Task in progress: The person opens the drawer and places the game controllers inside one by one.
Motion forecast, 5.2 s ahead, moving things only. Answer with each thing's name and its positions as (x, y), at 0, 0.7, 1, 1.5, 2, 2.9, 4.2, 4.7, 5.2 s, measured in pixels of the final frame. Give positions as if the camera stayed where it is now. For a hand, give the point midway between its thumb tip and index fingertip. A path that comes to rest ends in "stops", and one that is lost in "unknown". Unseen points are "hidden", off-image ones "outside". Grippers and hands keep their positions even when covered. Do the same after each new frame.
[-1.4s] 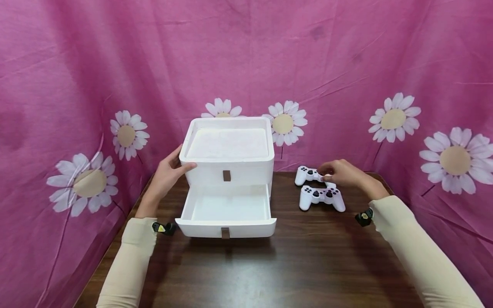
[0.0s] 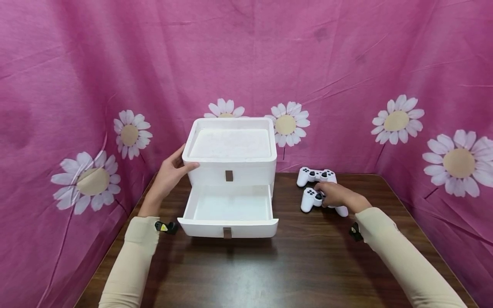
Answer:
white game controller: (324, 198) (324, 199) (324, 198) (326, 192) (325, 186) (313, 180) (271, 181) (261, 184) (249, 187)
right hand: (326, 201) (327, 202) (326, 200) (326, 193) (326, 190) (319, 188) (274, 191) (262, 192) (249, 194)

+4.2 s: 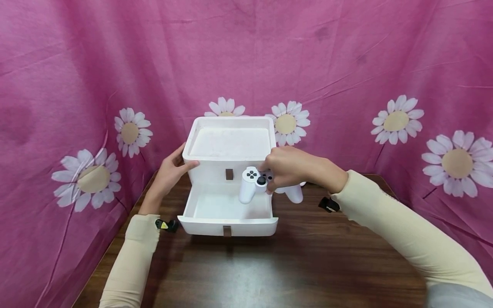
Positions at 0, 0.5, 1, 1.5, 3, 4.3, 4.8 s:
white game controller: (271, 181) (262, 183) (249, 186) (239, 192) (231, 201) stops
right hand: (275, 190) (262, 191) (250, 193) (240, 198) (232, 206) (242, 197) (256, 198)

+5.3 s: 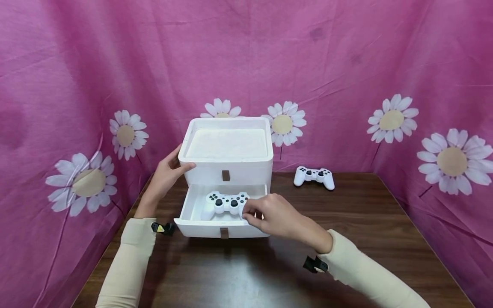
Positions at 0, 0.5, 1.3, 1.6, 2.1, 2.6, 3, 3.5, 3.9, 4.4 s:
white drawer with brown tab: (224, 229) (224, 229) (224, 229) (224, 229) (224, 230) (224, 230) (224, 224) (227, 203) (228, 194) (229, 192)
right hand: (248, 220) (238, 239) (232, 247) (230, 249) (224, 249) (223, 240) (223, 233) (227, 209) (228, 198) (229, 195)

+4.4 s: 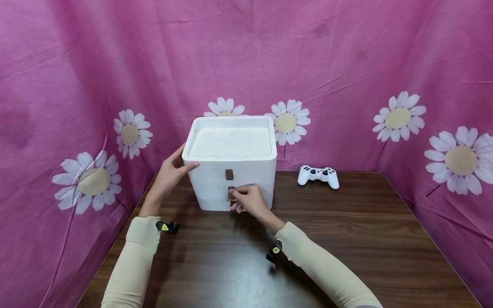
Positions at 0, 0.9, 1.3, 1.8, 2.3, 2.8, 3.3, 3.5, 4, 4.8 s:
white drawer with brown tab: (233, 204) (233, 205) (233, 205) (232, 213) (231, 224) (230, 233) (228, 240) stops
right hand: (233, 194) (233, 209) (233, 211) (232, 223) (231, 237) (228, 247) (227, 254) (227, 255) (229, 258) (265, 225)

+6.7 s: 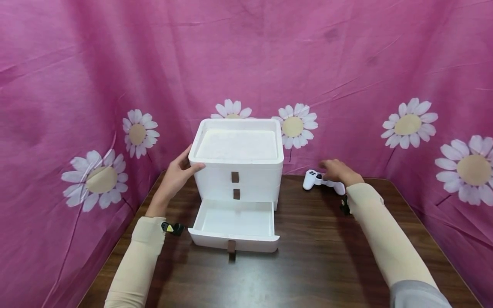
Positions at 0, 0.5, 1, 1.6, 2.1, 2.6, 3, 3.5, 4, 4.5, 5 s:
white game controller: (324, 180) (324, 180) (324, 182) (325, 184) (326, 184) (329, 184) (334, 181) (334, 180) (326, 181) (310, 186) (294, 190)
right hand: (329, 173) (329, 179) (329, 183) (328, 184) (329, 186) (333, 188) (336, 185) (335, 182) (327, 186) (314, 193) (298, 197)

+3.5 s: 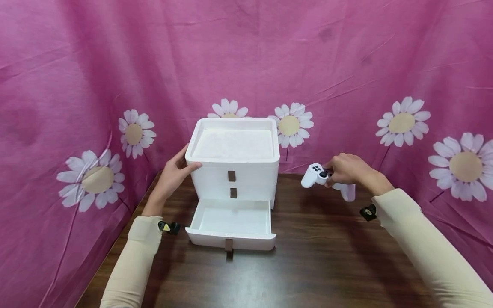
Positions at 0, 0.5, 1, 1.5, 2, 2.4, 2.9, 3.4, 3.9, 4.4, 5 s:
white game controller: (330, 178) (321, 179) (305, 184) (289, 187) (270, 191) (255, 194) (242, 203) (237, 208) (234, 213) stops
right hand: (330, 180) (323, 184) (310, 191) (294, 195) (275, 197) (257, 200) (243, 208) (239, 213) (236, 219) stops

